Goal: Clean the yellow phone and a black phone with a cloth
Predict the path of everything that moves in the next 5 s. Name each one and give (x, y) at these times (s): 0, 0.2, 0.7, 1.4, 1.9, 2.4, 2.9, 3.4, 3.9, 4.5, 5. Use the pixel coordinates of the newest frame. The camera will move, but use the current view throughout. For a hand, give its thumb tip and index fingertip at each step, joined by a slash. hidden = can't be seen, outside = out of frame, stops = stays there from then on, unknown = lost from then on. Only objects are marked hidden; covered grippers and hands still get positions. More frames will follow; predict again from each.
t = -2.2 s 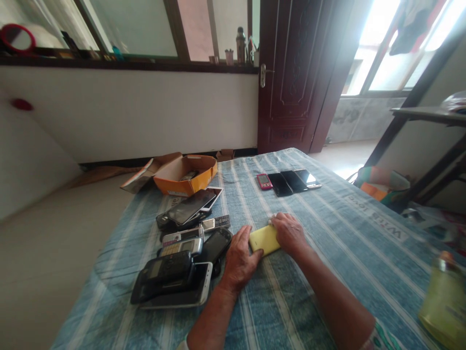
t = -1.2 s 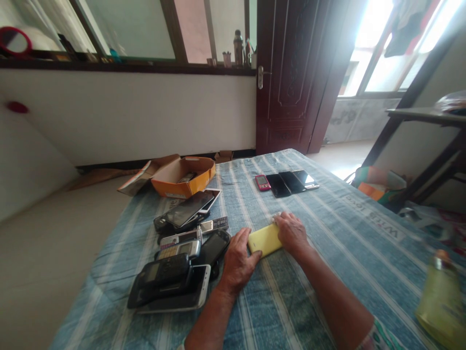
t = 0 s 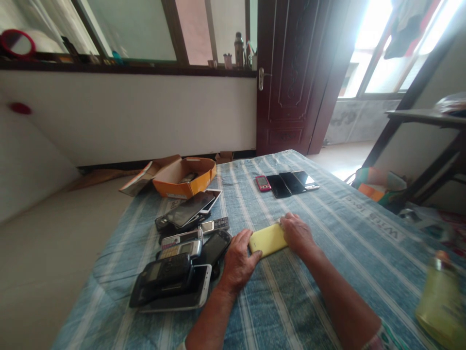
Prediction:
yellow phone: (270, 239) (271, 239) (268, 240) (267, 240) (283, 233) (270, 240) (271, 239) (271, 239) (271, 239) (271, 239) (281, 234)
small white cloth: hidden hidden hidden (272, 222) (277, 224) (282, 227) (287, 230) (288, 233) (285, 229) (284, 230) (256, 236)
right hand: (287, 225)/(282, 229) (289, 228)/(284, 230) (277, 226)/(276, 230) (276, 226)/(273, 231) (255, 238)/(255, 240) (286, 226)/(280, 227) (291, 237)/(286, 234) (292, 239)/(286, 234) (289, 235)/(284, 231) (290, 235)/(285, 231) (257, 243)/(254, 238)

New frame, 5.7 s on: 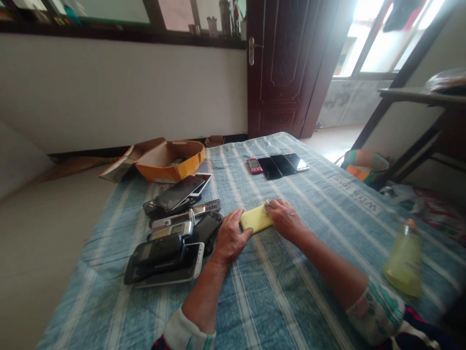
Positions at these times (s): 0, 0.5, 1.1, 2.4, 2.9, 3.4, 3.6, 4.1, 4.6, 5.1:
yellow phone: (259, 218) (262, 214) (263, 213) (267, 213) (268, 212) (264, 216) stops
small white cloth: (267, 205) (274, 204) (271, 214) (260, 225) (271, 219) (282, 213) (270, 218) (258, 224) (253, 224) (260, 221)
left hand: (249, 229)/(244, 211) (252, 225)/(248, 210) (254, 225)/(249, 211) (253, 215)/(251, 211) (253, 212)/(252, 215) (253, 214)/(250, 212) (251, 215)/(249, 212) (249, 216)/(248, 213) stops
right hand: (269, 212)/(264, 210) (279, 212)/(273, 214) (272, 223)/(269, 222) (263, 233)/(262, 234) (247, 238)/(247, 241) (286, 218)/(279, 220) (273, 226)/(268, 227) (262, 233)/(260, 233) (255, 235)/(257, 236) (261, 229)/(259, 231)

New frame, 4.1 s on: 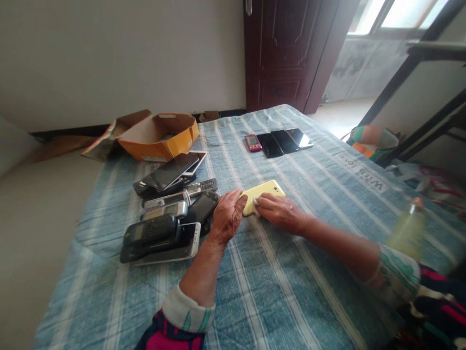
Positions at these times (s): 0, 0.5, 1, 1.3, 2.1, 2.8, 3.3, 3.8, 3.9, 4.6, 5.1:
yellow phone: (261, 194) (261, 193) (259, 195) (259, 196) (257, 197) (256, 197) (256, 198) (250, 202) (262, 194) (267, 192) (261, 196)
small white cloth: (256, 204) (251, 204) (257, 201) (277, 190) (269, 186) (269, 187) (265, 183) hidden hidden hidden hidden
left hand: (245, 196)/(245, 192) (244, 196)/(244, 192) (243, 197)/(242, 193) (243, 198)/(242, 193) (248, 216)/(244, 195) (248, 215)/(245, 194) (248, 215)/(245, 194) (250, 214)/(242, 191) (252, 214)/(240, 189) (251, 213)/(232, 184) (251, 214)/(234, 186)
right hand: (260, 212)/(257, 213) (252, 215)/(254, 216) (259, 209)/(256, 210) (284, 193)/(275, 197) (275, 188)/(269, 190) (275, 189)/(270, 191) (272, 186)/(266, 188) (252, 194)/(250, 198) (246, 198)/(245, 200) (234, 201)/(235, 202) (243, 196)/(243, 197)

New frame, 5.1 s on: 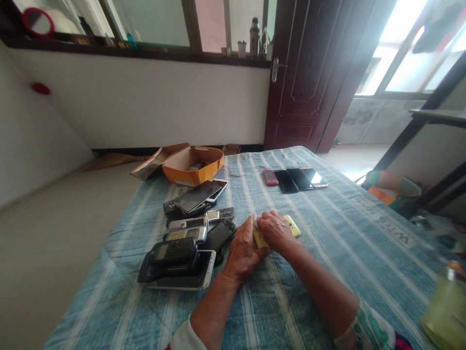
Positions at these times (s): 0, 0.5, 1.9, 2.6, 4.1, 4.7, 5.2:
yellow phone: (278, 230) (269, 235) (274, 233) (273, 234) (267, 236) (267, 236) (272, 233)
small white cloth: hidden (266, 221) (284, 218) hidden hidden hidden hidden
left hand: (267, 248)/(254, 216) (264, 250)/(259, 221) (264, 249)/(261, 223) (263, 249)/(262, 223) (266, 248)/(262, 223) (266, 247)/(260, 219) (267, 242)/(265, 216)
right hand: (260, 227)/(259, 229) (272, 222)/(270, 225) (289, 222)/(284, 221) (287, 220)/(282, 220) (268, 226)/(266, 227) (271, 229)/(263, 229) (277, 217)/(273, 222)

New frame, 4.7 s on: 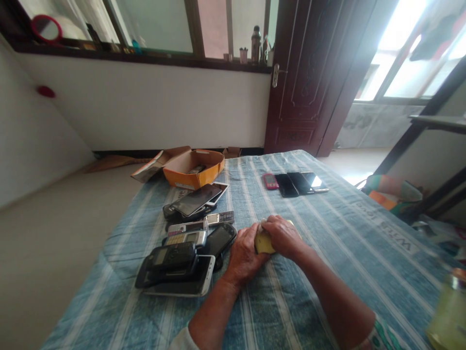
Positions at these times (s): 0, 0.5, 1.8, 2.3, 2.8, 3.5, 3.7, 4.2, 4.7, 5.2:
yellow phone: (267, 241) (273, 238) (273, 242) (270, 236) (275, 234) (272, 233) (276, 232) (289, 224) (277, 231) (277, 231)
left hand: (266, 253)/(261, 224) (268, 247)/(266, 221) (265, 245)/(270, 222) (267, 245)/(264, 224) (264, 244)/(260, 223) stops
right hand: (271, 234)/(264, 233) (277, 221)/(274, 226) (270, 222)/(270, 232) (268, 223)/(269, 233) (281, 214)/(281, 224) (276, 214)/(276, 223) (286, 209)/(285, 218) (262, 223)/(262, 231) (290, 207)/(286, 216) (289, 209)/(287, 216)

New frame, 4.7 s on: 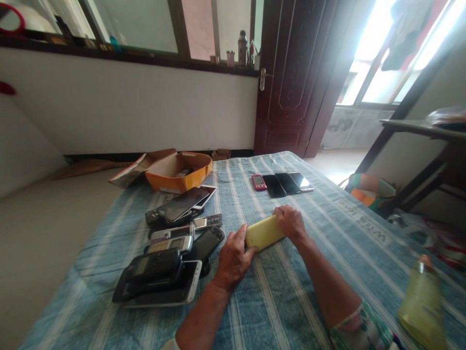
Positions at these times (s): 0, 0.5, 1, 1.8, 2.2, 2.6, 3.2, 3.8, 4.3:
small white cloth: (275, 212) hidden hidden (279, 214) (284, 221) (286, 226) (284, 218) (277, 219) (272, 220)
right hand: (278, 208)/(274, 217) (277, 210)/(275, 217) (268, 215)/(267, 222) (278, 209)/(277, 218) (281, 211)/(280, 219) (280, 212)/(281, 222) (279, 209)/(277, 216) (272, 207)/(271, 218) (273, 218)/(272, 229)

